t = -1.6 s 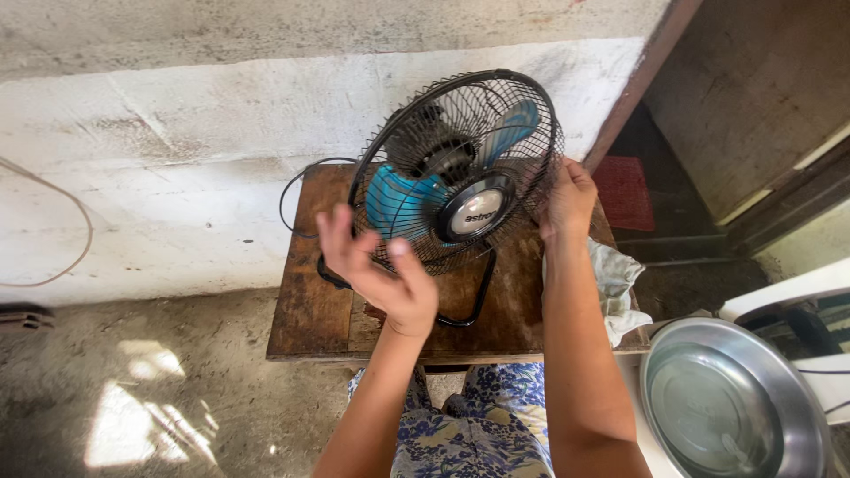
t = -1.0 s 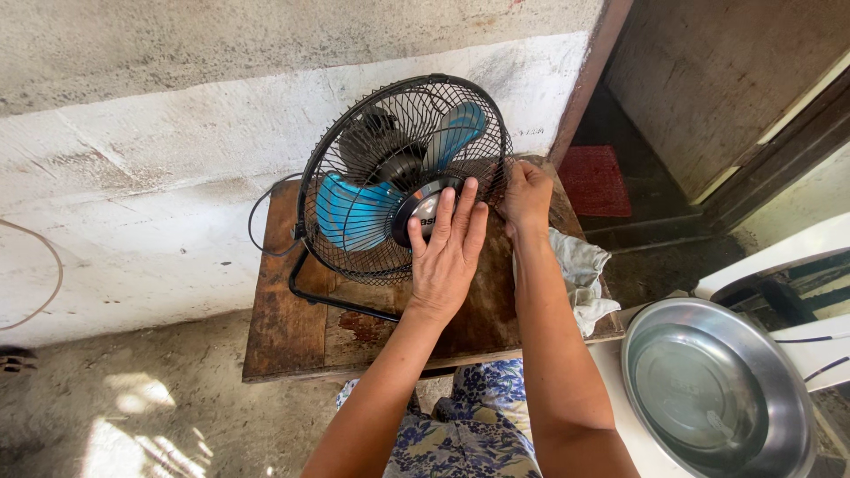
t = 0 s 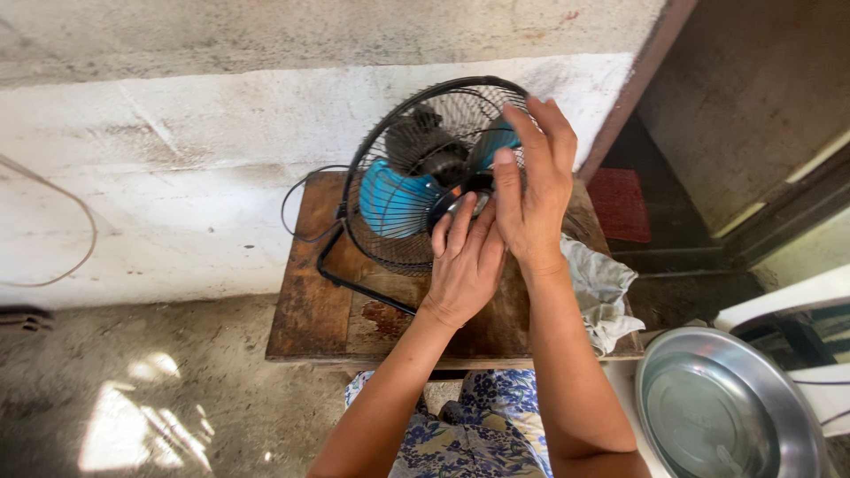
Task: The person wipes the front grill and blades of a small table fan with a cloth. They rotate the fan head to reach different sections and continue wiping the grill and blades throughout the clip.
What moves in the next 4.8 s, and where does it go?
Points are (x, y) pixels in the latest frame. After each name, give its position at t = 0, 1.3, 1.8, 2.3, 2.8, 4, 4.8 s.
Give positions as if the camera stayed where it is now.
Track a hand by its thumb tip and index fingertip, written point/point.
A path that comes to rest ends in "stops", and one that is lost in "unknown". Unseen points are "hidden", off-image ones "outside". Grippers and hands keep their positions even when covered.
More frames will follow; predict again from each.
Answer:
black table fan with blue blades: (448, 167) (439, 168) (436, 165) (441, 168) (443, 162) (433, 164) (429, 180)
black wire front fan grill: (458, 199) (445, 205) (440, 201) (448, 200) (454, 195) (468, 185) (470, 261)
left hand: (498, 237)/(501, 215) (332, 201)/(323, 236) (324, 196)/(330, 230) (314, 203)/(327, 235) (317, 196)/(334, 229) (317, 194)/(336, 228) (321, 281)/(344, 275)
right hand: (506, 153)/(512, 119) (379, 176)/(401, 114) (384, 206)/(405, 115) (474, 126)/(499, 81) (524, 102)/(525, 81) (576, 149)/(559, 153) (584, 213)/(567, 210)

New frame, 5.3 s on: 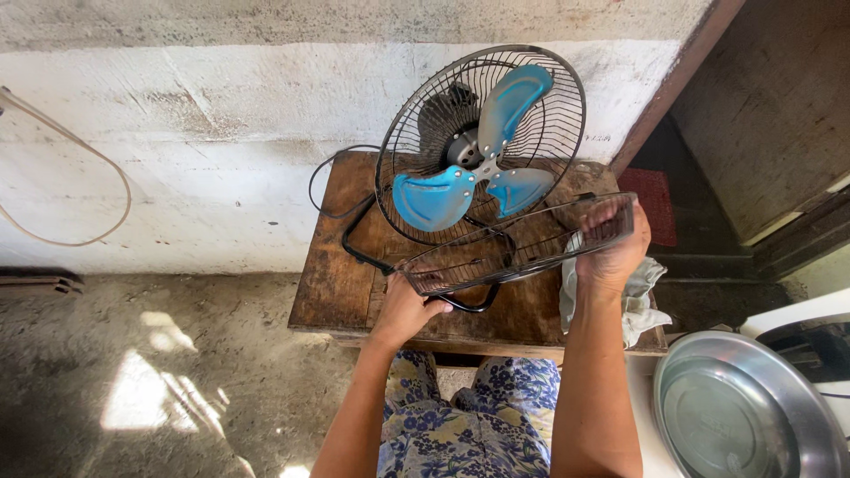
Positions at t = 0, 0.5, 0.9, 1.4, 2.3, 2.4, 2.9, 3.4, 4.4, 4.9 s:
black table fan with blue blades: (471, 154) (481, 144) (482, 129) stops
black wire front fan grill: (518, 250) (511, 231) (505, 211) (498, 221) (504, 218) (503, 220) (466, 233) (486, 207) (485, 225) (487, 221)
light grey cloth: (635, 295) (635, 295) (635, 295) (635, 295) (587, 280) (598, 275) (561, 167) (524, 247) (565, 162) (571, 162)
left hand: (449, 310)/(446, 295) (467, 299)/(459, 281) (474, 282)/(462, 262) (378, 229)/(370, 217) (439, 158)/(440, 184) (438, 156)/(440, 182) (429, 159)/(436, 183) (406, 157)/(413, 183) (426, 174)/(430, 201) (418, 173)/(427, 201)
right hand: (638, 200)/(615, 213) (635, 184)/(615, 198) (632, 180)/(615, 180) (619, 184)/(605, 190) (582, 270)/(595, 247) (604, 256)/(615, 234) (510, 195)/(499, 161) (508, 261)/(502, 247) (543, 196)/(515, 168) (587, 178)/(575, 143)

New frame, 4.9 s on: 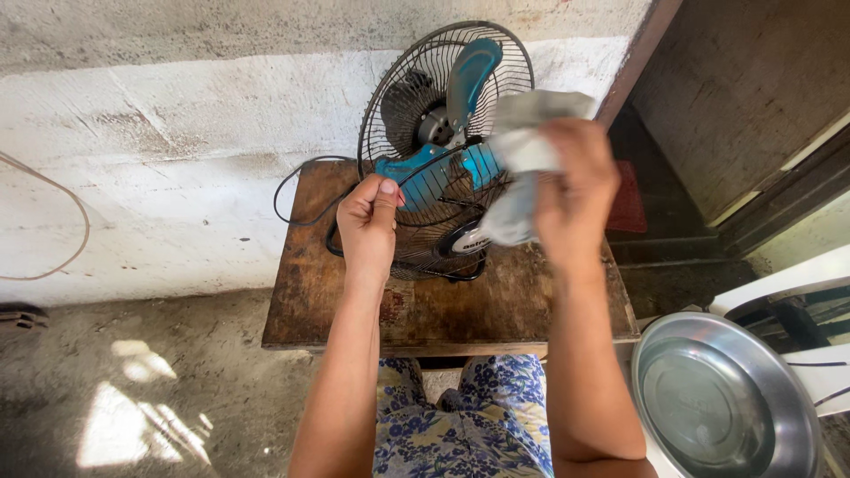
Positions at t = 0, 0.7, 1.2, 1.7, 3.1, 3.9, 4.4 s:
black wire front fan grill: (460, 220) (459, 215) (466, 215) (467, 215) (456, 222) (473, 227) (478, 234)
light grey cloth: (529, 157) (537, 152) (471, 266) (498, 233) (484, 194) (566, 187) (543, 171)
left hand: (388, 177)/(399, 204) (355, 183)/(373, 204) (361, 187)/(375, 207) (370, 189)/(385, 214) (377, 197)/(392, 219) (370, 202)/(382, 226) (377, 204)/(391, 227)
right hand: (552, 171)/(537, 137) (519, 174)/(524, 147) (447, 278)/(431, 256) (492, 247)/(476, 229) (495, 205)/(485, 174) (592, 160)/(581, 140) (541, 142)/(531, 156)

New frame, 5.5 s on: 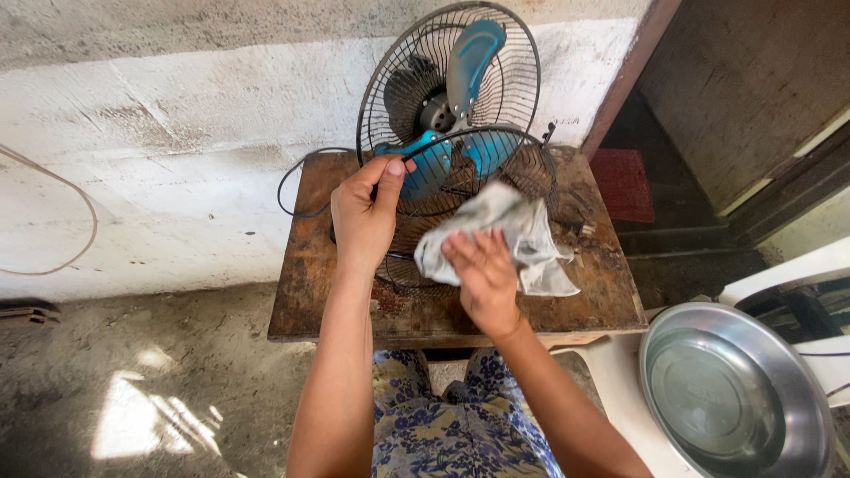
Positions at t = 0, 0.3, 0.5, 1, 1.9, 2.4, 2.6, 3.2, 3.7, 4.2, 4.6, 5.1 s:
black wire front fan grill: (465, 210) (472, 212) (469, 217) (483, 205) (474, 221) (465, 214) (467, 216) (469, 214) (473, 219) (455, 226) (452, 237) (474, 222)
light grey cloth: (497, 239) (500, 237) (523, 228) (485, 222) (527, 190) (506, 256) (505, 237) (490, 276) (543, 192) (507, 196) (524, 183) (516, 171)
left hand: (401, 156)/(408, 159) (414, 160)/(420, 169) (406, 161)/(415, 168) (425, 156)/(431, 170) (413, 158)/(421, 172) (391, 156)/(402, 169) (392, 162)/(402, 174) (396, 158)/(406, 175) (399, 168)/(412, 183) (406, 170)/(415, 180) (402, 178)/(413, 189) (371, 182)/(414, 188)
right hand: (449, 249)/(440, 242) (468, 247)/(456, 238) (520, 234)/(514, 211) (446, 231)/(438, 217) (532, 189)/(526, 175) (515, 262)/(493, 245) (508, 248)/(495, 223) (482, 286)/(464, 267) (529, 215)/(525, 182) (481, 207)/(451, 178) (435, 191)/(417, 171) (504, 144)/(490, 124)

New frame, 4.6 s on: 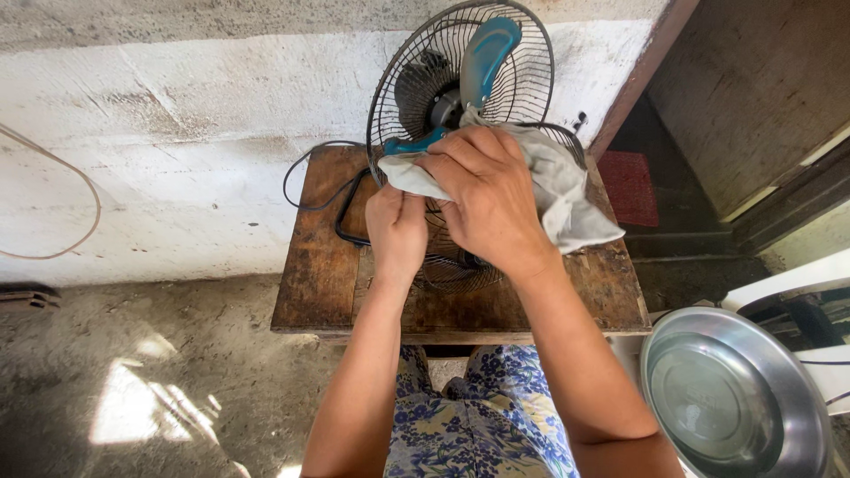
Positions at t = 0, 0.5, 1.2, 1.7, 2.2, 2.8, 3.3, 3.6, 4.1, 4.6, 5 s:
black wire front fan grill: (462, 232) (485, 218) (472, 218) (487, 205) (492, 206) (486, 220) (486, 220) (485, 216) (493, 202) (490, 217) (495, 204)
light grey cloth: (538, 179) (530, 167) (514, 183) (511, 219) (522, 253) (522, 185) (541, 181) (540, 177) (506, 240) (557, 182) (503, 246)
left hand: (415, 172)/(424, 183) (384, 174)/(425, 182) (415, 166)/(412, 200) (422, 163)/(416, 188) (420, 161)/(417, 192) (420, 161)/(405, 197) stops
right hand: (448, 186)/(431, 164) (519, 140)/(506, 119) (502, 181)/(477, 156) (463, 217)/(444, 203) (485, 253)/(470, 245) (514, 181)/(490, 164) (540, 164)/(521, 145) (544, 179)/(520, 152) (505, 243)/(488, 214) (585, 194)/(573, 153) (487, 243)/(476, 230)

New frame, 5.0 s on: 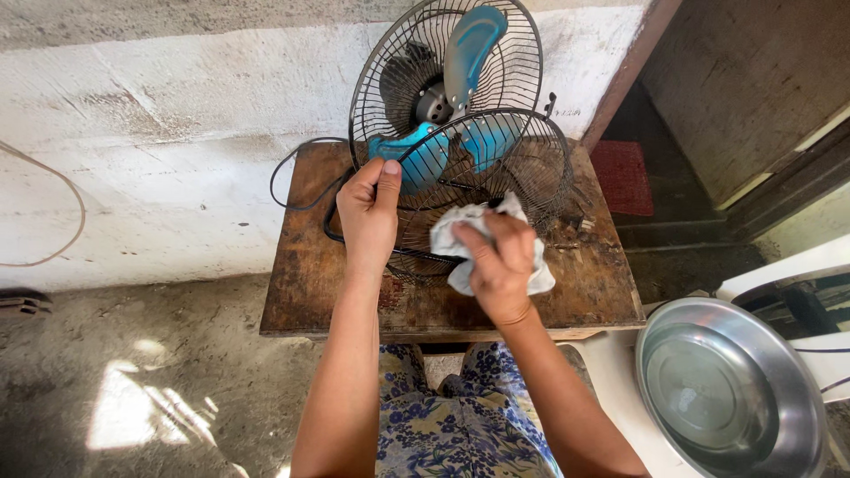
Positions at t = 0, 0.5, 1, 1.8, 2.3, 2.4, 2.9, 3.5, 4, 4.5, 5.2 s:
black wire front fan grill: (475, 199) (474, 197) (471, 200) (467, 215) (470, 215) (470, 215) (472, 221) (479, 215) (480, 222) (475, 203) (458, 223)
light grey cloth: (486, 242) (480, 251) (496, 243) (489, 202) (520, 206) (515, 210) (518, 194) (513, 188) (542, 193) (497, 248) (535, 200)
left hand: (391, 161)/(381, 197) (395, 159)/(384, 197) (395, 157)/(384, 194) (419, 169)/(400, 204) (411, 168)/(398, 204) (406, 167)/(392, 205) (406, 169)/(389, 204) (410, 165)/(396, 198) (412, 167)/(398, 203) (392, 160)/(383, 199) (348, 200)/(374, 225)
right hand: (470, 239)/(458, 226) (456, 257)/(440, 240) (494, 246)/(482, 223) (497, 150)/(474, 118) (518, 161)/(495, 133) (510, 161)/(486, 132) (498, 191)/(485, 171) (454, 191)/(439, 167) (565, 170)/(540, 140) (515, 245)/(489, 223) (549, 158)/(521, 134)

